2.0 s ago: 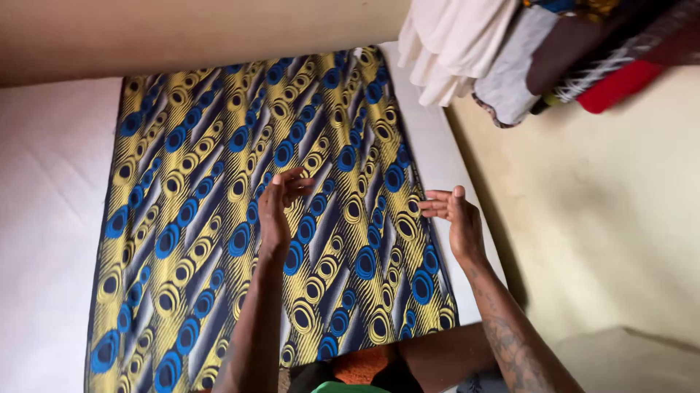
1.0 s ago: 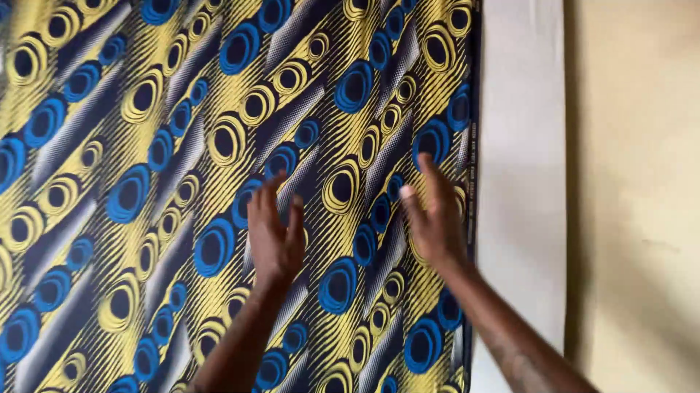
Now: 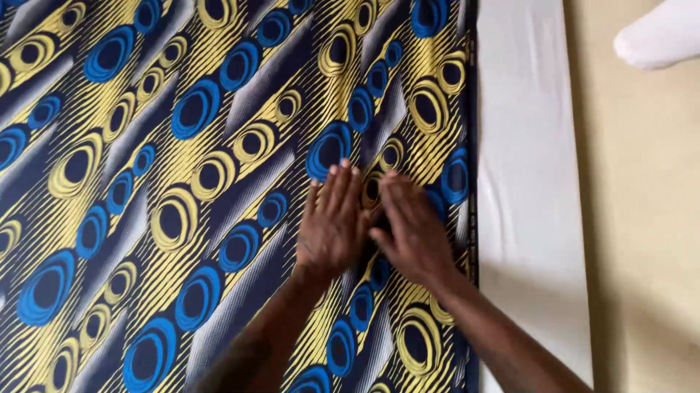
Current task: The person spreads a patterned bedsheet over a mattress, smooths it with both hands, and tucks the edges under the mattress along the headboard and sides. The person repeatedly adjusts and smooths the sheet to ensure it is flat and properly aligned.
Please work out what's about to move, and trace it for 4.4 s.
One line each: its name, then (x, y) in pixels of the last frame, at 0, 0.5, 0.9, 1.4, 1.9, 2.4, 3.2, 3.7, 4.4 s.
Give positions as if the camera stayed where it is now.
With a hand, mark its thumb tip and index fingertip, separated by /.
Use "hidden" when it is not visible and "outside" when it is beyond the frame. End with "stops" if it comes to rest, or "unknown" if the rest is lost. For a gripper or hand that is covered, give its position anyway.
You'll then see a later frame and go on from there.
blue and yellow patterned bedsheet: (235, 196) (219, 226) (231, 184) (247, 152) (256, 130) (255, 116) (261, 112) (265, 145) (257, 200)
left hand: (372, 210)/(359, 170) (373, 226)/(361, 184) (372, 158)/(353, 112) (382, 161)/(362, 108) (389, 163)/(370, 109) (388, 170)/(368, 115) (387, 167)/(365, 116) (381, 151)/(362, 110) (454, 181)/(438, 131)
right hand: (365, 229)/(378, 182) (383, 253)/(405, 205) (404, 163)/(435, 120) (423, 102)/(444, 63) (498, 63)/(496, 65) outside (381, 53)/(399, 7) (340, 105)/(354, 64) (323, 136)/(346, 93)

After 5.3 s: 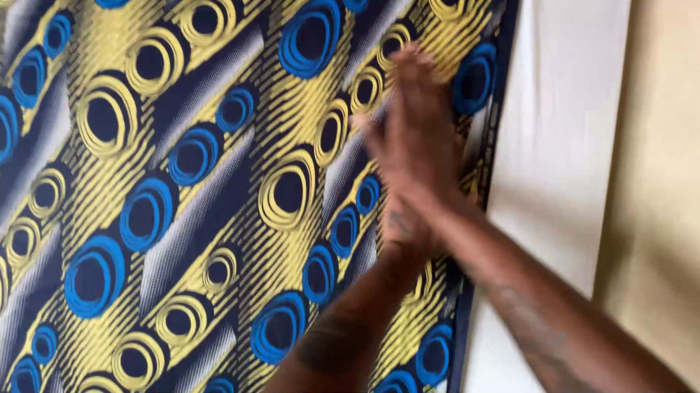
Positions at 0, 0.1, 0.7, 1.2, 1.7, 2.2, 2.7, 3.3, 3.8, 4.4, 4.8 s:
blue and yellow patterned bedsheet: (235, 180) (237, 192) (216, 237) (197, 277) (183, 306) (188, 352) (164, 358) (136, 346) (92, 319) outside outside
left hand: (474, 196)/(449, 138) (506, 225)/(485, 167) (385, 236)/(346, 181) outside (352, 349)/(342, 305) outside outside/(286, 356) outside/(277, 362) (98, 361)/(70, 306) outside outside
right hand: (353, 115)/(398, 54) (325, 157)/(356, 89) (403, 206)/(451, 158) (376, 303)/(409, 235) (332, 344)/(390, 291) (373, 379)/(420, 341) outside/(324, 361) outside/(348, 380) (139, 361)/(175, 310) outside outside

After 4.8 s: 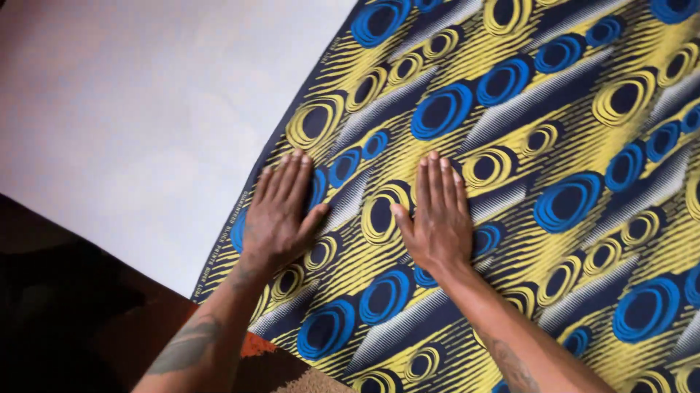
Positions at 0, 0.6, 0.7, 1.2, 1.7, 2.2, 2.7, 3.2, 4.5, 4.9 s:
blue and yellow patterned bedsheet: (492, 196) (491, 210) (491, 224) (528, 289) (541, 370) (521, 371) hidden hidden hidden hidden
left hand: (330, 206)/(310, 158) (265, 248)/(237, 206) (312, 276)/(286, 228) (391, 337)/(367, 289) outside/(438, 360) outside outside outside unknown
right hand: (391, 203)/(423, 161) (274, 345)/(265, 294) (310, 358)/(313, 302) outside/(537, 379) outside outside outside outside unknown

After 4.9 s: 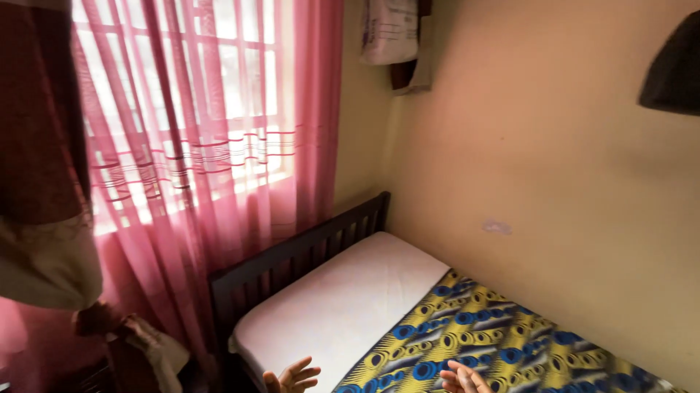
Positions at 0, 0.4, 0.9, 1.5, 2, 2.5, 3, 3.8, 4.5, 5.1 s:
left hand: (265, 372)/(307, 360) outside/(254, 368) (203, 367)/(249, 343) (261, 311)/(297, 302) (317, 269)/(346, 280) (376, 265)/(404, 288) (404, 267)/(431, 287) (423, 282)/(447, 300) (470, 250)/(491, 268) (461, 234)/(467, 240)
right hand: (463, 368)/(451, 365) (401, 335)/(389, 336) (384, 298)/(371, 301) (424, 275)/(412, 277) (465, 293)/(456, 291) (527, 343)/(519, 341) (567, 352)/(557, 349) (576, 362)/(562, 359) (599, 332)/(588, 332) (573, 298)/(567, 299)

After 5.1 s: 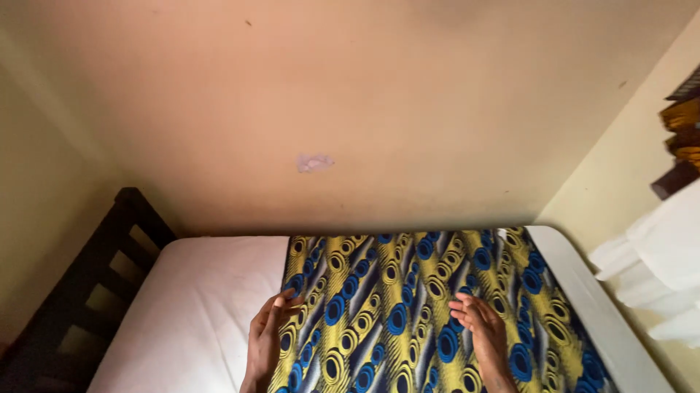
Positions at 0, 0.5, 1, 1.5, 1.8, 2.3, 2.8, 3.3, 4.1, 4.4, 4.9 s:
left hand: (278, 300)/(295, 291) (246, 287)/(272, 281) (311, 275)/(321, 266) (359, 264)/(360, 253) (333, 248)/(337, 240) (294, 216)/(300, 213) (348, 192)/(347, 188) (358, 195)/(358, 190) (331, 182)/(334, 179) (346, 193)/(348, 190) (365, 231)/(365, 226)
right hand: (468, 301)/(457, 295) (467, 295)/(458, 288) (473, 245)/(460, 240) (506, 229)/(491, 227) (493, 226)/(480, 224) (451, 220)/(444, 217) (462, 187)/(452, 189) (471, 185)/(462, 184) (419, 191)/(415, 189) (412, 199)/(409, 198) (405, 219)/(403, 216)

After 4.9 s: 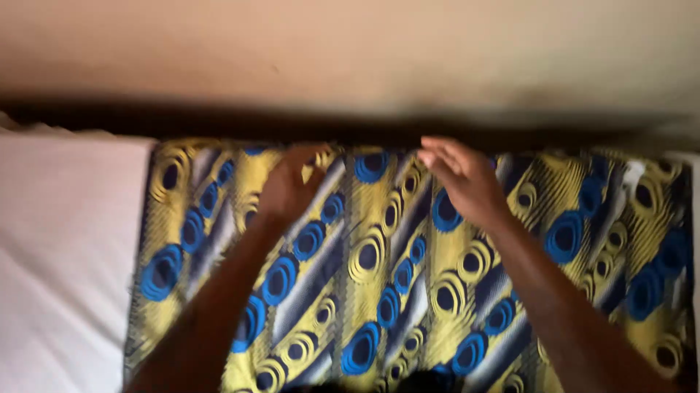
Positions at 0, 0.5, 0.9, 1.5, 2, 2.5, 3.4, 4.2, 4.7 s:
blue and yellow patterned bedsheet: (399, 273) (381, 259) (385, 250) (378, 240) (378, 237) (375, 236) (382, 230) stops
left hand: (322, 166)/(326, 149) (346, 163)/(338, 157) (351, 160)/(333, 162) (355, 166)/(329, 164) (355, 170)/(338, 148) (352, 171)/(334, 166) (353, 173)/(333, 169) (352, 173)/(339, 167) (354, 171)/(341, 160)
right hand: (426, 160)/(423, 140) (404, 154)/(407, 141) (399, 151)/(408, 170) (406, 172)/(408, 168) (399, 147)/(405, 165) (394, 151)/(398, 166) (389, 154)/(397, 177) (380, 159)/(375, 139) (366, 156)/(369, 171)

